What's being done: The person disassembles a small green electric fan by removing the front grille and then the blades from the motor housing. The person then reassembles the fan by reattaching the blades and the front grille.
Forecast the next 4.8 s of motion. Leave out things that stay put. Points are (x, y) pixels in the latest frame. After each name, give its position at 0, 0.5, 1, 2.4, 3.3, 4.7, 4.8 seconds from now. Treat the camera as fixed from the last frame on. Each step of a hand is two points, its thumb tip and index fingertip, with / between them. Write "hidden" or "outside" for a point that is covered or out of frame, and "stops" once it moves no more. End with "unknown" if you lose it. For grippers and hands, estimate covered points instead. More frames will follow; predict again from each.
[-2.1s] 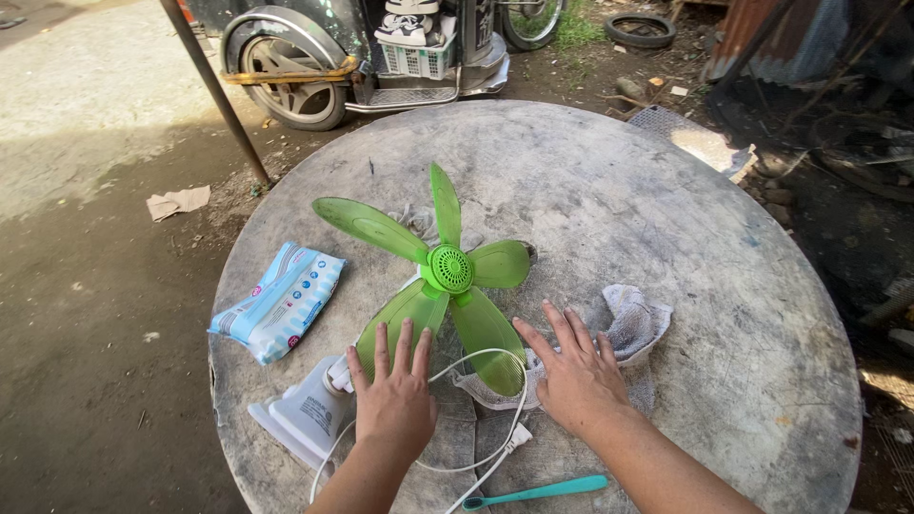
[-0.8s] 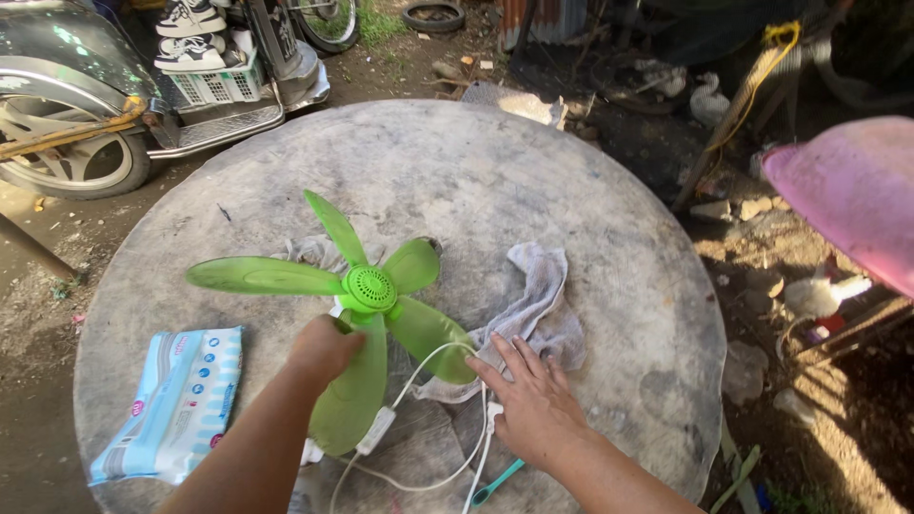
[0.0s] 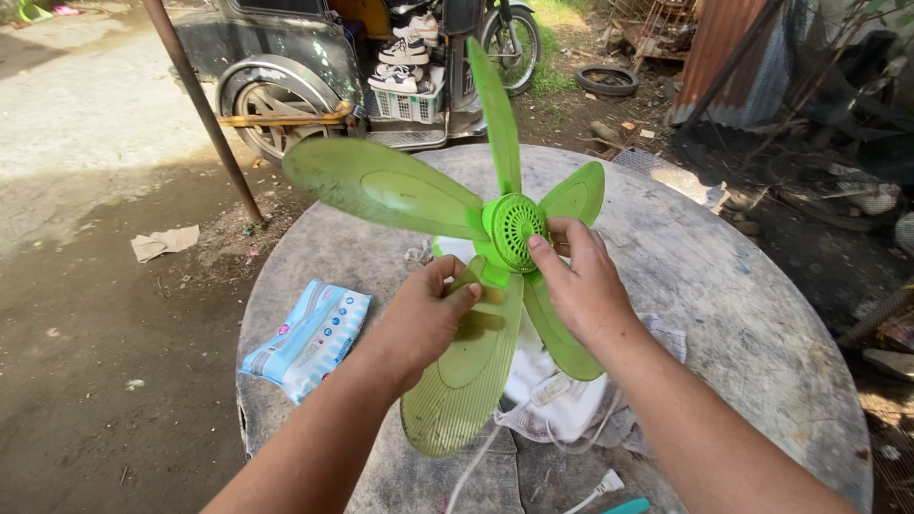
green clip fan with white base: (514, 234) (510, 211) (492, 249) (426, 257) (414, 277) (422, 273) (422, 272)
gray cleaning towel: (621, 393) (621, 393) (621, 393) (621, 393) (610, 368) (570, 195) (604, 200)
left hand: (478, 286)/(483, 287) (461, 278)/(469, 275) (437, 293)/(436, 294) (431, 236)/(428, 239) (438, 266)/(401, 261) (427, 252)/(426, 264) (434, 254)/(428, 262)
right hand: (535, 240)/(549, 229) (537, 229)/(544, 205) (522, 324)/(536, 261) (500, 339)/(478, 291) (601, 417)/(604, 364) (566, 166)/(577, 122) (596, 133)/(619, 87)

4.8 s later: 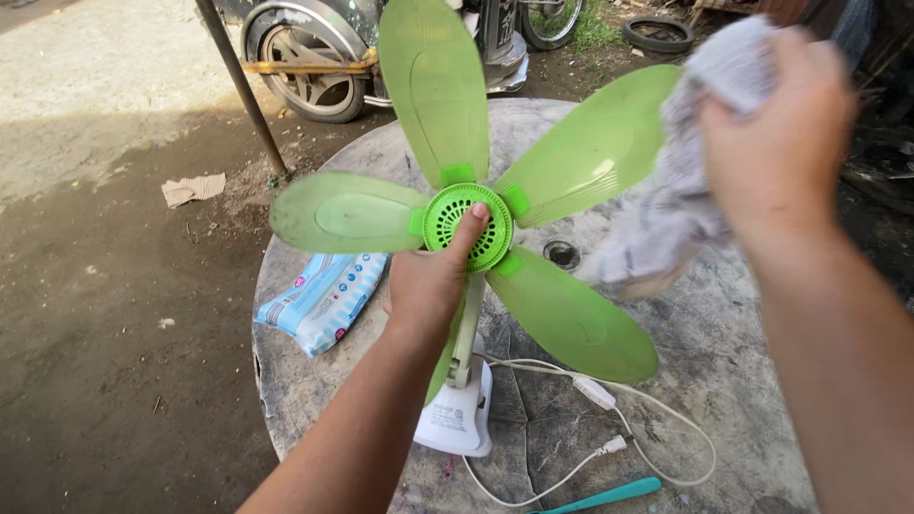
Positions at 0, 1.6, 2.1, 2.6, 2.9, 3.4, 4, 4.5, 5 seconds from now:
green clip fan with white base: (467, 228) (498, 233) (487, 235) (458, 232) (452, 223) (448, 222) (456, 223) (436, 201) (418, 201)
gray cleaning towel: (685, 164) hidden (368, 172) (730, 35) (669, 345) hidden hidden (591, 331) (591, 331)
left hand: (482, 210)/(471, 220) (520, 234)/(472, 258) (508, 234)/(467, 241) (470, 222)/(467, 226) (449, 206)/(466, 222) (438, 198)/(467, 217) (474, 208)/(452, 221) (447, 259)/(422, 165) (377, 246)/(393, 189)

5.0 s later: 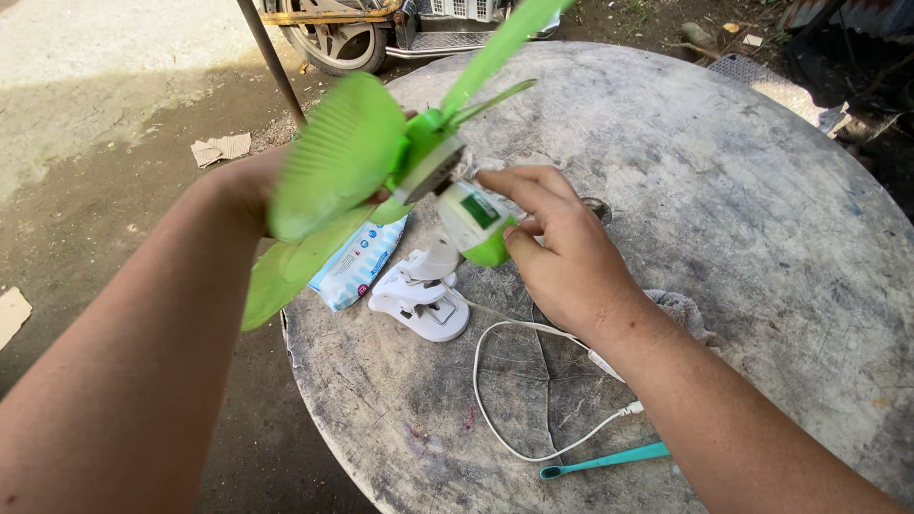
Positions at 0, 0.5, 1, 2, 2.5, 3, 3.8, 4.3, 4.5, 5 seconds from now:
green clip fan with white base: (423, 160) (411, 168) (425, 175) (524, 169) (539, 183) (545, 186) (522, 190) (516, 173) (519, 179) (530, 204)
left hand: (382, 208)/(399, 149) (372, 206)/(342, 134) (390, 215)/(373, 143) (531, 206)/(503, 138) (547, 147)/(493, 175) (566, 148)/(470, 198) (538, 150)/(465, 191) (554, 143)/(449, 168) (562, 156)/(452, 162) (550, 230)/(466, 77)
right hand: (504, 234)/(475, 176) (483, 259)/(479, 202) (466, 255)/(492, 191) (541, 207)/(559, 179) (596, 193)/(604, 171) (591, 183)/(608, 169) (573, 197)/(590, 185) (739, 188)/(732, 128) (648, 188)/(659, 106) (600, 229)/(596, 219)

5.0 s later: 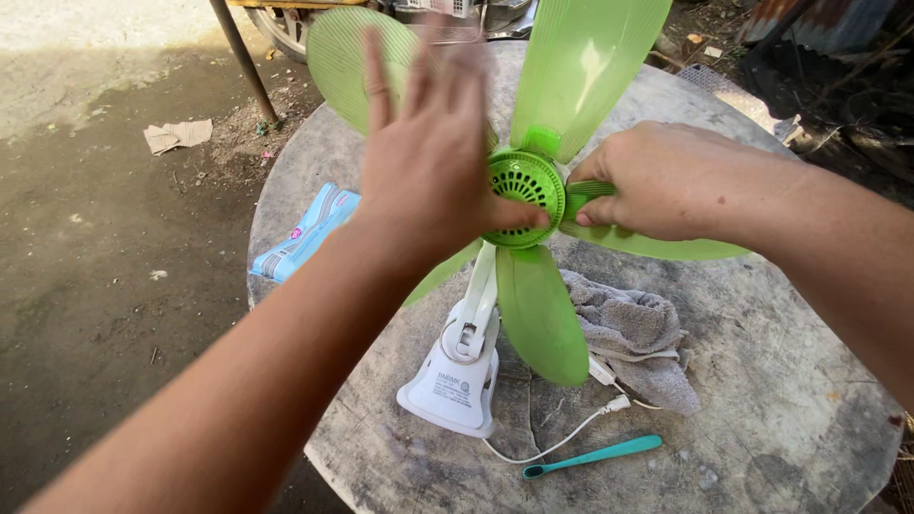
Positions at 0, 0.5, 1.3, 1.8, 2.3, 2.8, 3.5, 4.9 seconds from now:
green clip fan with white base: (520, 198) (527, 193) (528, 193) (527, 198) (521, 202) (508, 205) (408, 180) (491, 180)
left hand: (541, 225)/(459, 64) (549, 237)/(510, 109) (555, 237)/(514, 122) (549, 237)/(518, 122) (546, 238)/(506, 121) (560, 245)/(495, 99) (407, 126)/(423, 113) (526, 202)/(457, 157)
right hand: (588, 225)/(582, 215) (563, 228)/(574, 228) (563, 226)/(567, 225) (563, 230)/(557, 218) (553, 227)/(551, 212) (547, 235)/(534, 204) (458, 238)/(433, 93) (523, 171)/(528, 159)

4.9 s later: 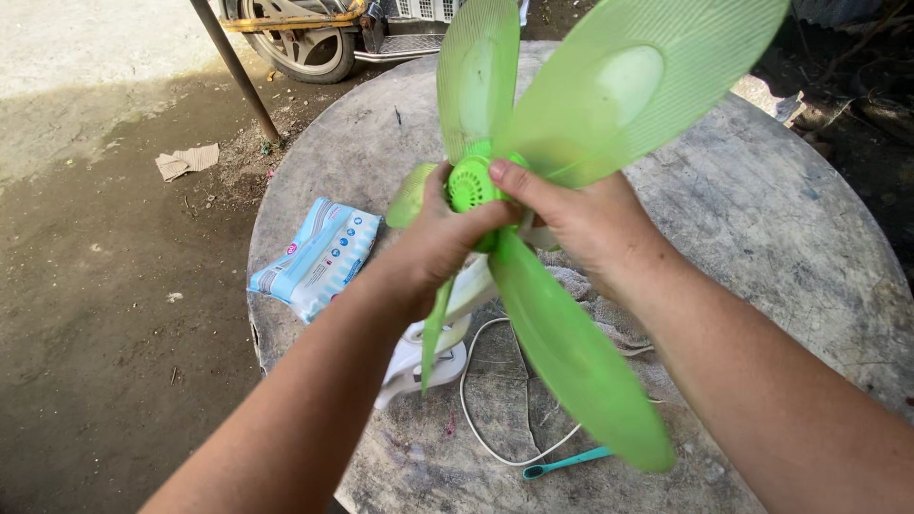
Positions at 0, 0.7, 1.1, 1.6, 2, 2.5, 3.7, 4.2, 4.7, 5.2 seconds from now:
green clip fan with white base: (477, 190) (505, 224) (507, 213) (523, 195) (550, 187) (559, 214) (500, 191) (441, 175) (430, 194) (425, 203)
left hand: (510, 209)/(447, 169) (550, 244)/(479, 191) (564, 225)/(472, 181) (601, 209)/(472, 153) (632, 220)/(497, 130) (570, 260)/(581, 168) (510, 232)/(516, 167) (459, 122)/(379, 68) (401, 127)/(388, 83) (375, 132)/(387, 105)
right hand: (503, 179)/(512, 166) (545, 205)/(568, 182) (568, 181)/(577, 153) (698, 161)/(663, 121) (812, 165)/(776, 143) (677, 185)/(686, 95) (537, 242)/(533, 236) (392, 215)/(417, 202) (344, 242)/(378, 214) (348, 272)/(352, 224)

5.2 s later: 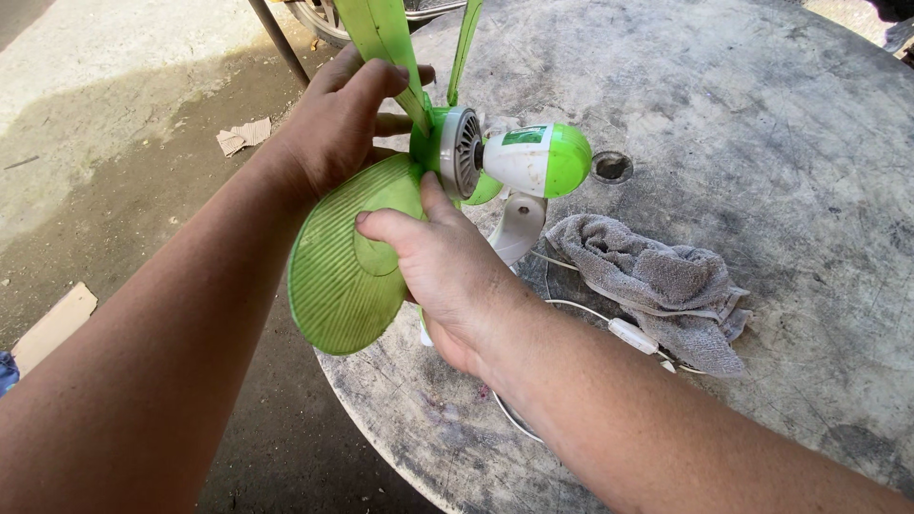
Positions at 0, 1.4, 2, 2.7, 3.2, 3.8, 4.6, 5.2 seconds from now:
green clip fan with white base: (450, 151) (520, 148) (521, 164) (510, 177) (512, 178) (501, 178) (506, 180) (535, 182)
right hand: (368, 220)/(376, 175) (521, 208)/(569, 168) (471, 254)/(537, 188) (499, 263)/(524, 204) (507, 279)/(525, 211) (593, 151)/(585, 138) (591, 127)/(586, 124) (580, 149)/(572, 111)

